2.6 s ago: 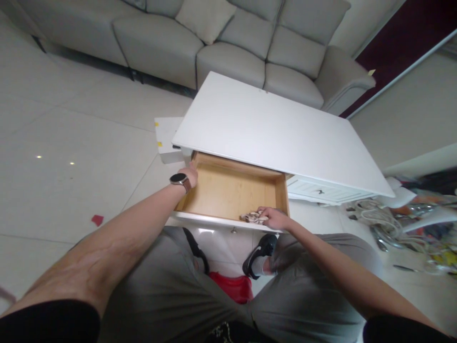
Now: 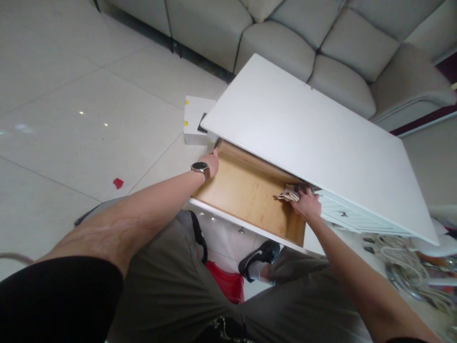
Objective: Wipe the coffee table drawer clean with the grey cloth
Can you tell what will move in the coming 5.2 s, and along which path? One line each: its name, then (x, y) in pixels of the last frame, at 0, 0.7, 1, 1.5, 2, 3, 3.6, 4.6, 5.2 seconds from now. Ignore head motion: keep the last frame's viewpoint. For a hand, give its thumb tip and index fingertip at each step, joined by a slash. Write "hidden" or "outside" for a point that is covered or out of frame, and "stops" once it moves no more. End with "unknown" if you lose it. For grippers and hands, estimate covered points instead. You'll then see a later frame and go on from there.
grey patterned cloth: (294, 193) (303, 198) (301, 192) (299, 212) (298, 218) hidden (301, 200) (317, 216) (274, 203)
wooden drawer with white front: (252, 197) (264, 193) (271, 192) (267, 192) (258, 193) (261, 192) (259, 193) (270, 205) (270, 205)
left hand: (213, 163)/(212, 154) (214, 165)/(214, 152) (213, 165)/(214, 154) (213, 165)/(214, 154) (212, 165)/(214, 155) (212, 165)/(214, 155) (213, 165)/(214, 155) (232, 178)/(228, 160) (282, 205)/(278, 195)
right hand: (292, 199)/(297, 193) (286, 199)/(287, 194) (289, 189)/(288, 190) (290, 223)/(287, 223) (295, 228)/(286, 228) unknown

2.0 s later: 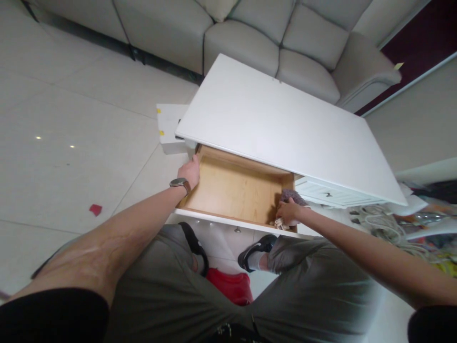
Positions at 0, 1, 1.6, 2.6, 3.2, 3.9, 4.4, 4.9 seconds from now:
grey patterned cloth: (288, 207) hidden (288, 189) (304, 202) (262, 198) (226, 213) (195, 171) (198, 167)
wooden drawer with white front: (241, 193) (244, 193) (241, 194) (252, 205) (252, 205) (248, 200) (261, 194) (265, 189)
left hand: (196, 172)/(197, 161) (196, 172)/(197, 161) (197, 172)/(196, 161) (218, 181)/(211, 164) (268, 200)/(264, 190) (241, 227)/(241, 214) (207, 180)/(214, 168) (199, 172)/(199, 164)

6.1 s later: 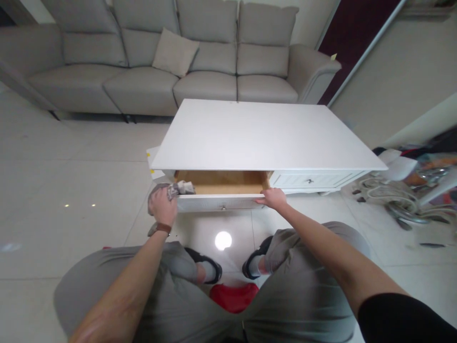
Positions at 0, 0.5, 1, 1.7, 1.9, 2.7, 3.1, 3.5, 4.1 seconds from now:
grey patterned cloth: (166, 195) (163, 192) (160, 190) (225, 195) (211, 195) (232, 196) (208, 195) (176, 194) (218, 196)

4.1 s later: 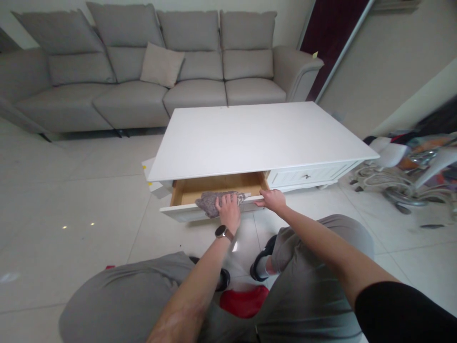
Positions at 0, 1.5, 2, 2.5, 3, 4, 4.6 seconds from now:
grey patterned cloth: (218, 202) (238, 199) (190, 205) (172, 208) (232, 201) (172, 207) (234, 200)
left hand: (236, 205)/(237, 197) (254, 205)/(254, 199) (205, 212)/(202, 202) (186, 209)/(183, 202) (248, 205)/(249, 197) (187, 209)/(182, 202) (249, 207)/(250, 195)

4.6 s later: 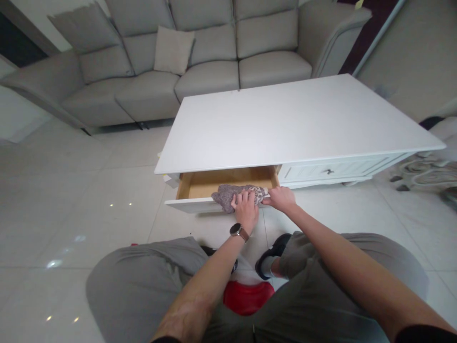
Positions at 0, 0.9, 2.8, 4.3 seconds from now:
grey patterned cloth: (239, 196) (190, 200) hidden (179, 199)
left hand: (254, 205)/(257, 193) (208, 203)/(204, 195) unknown

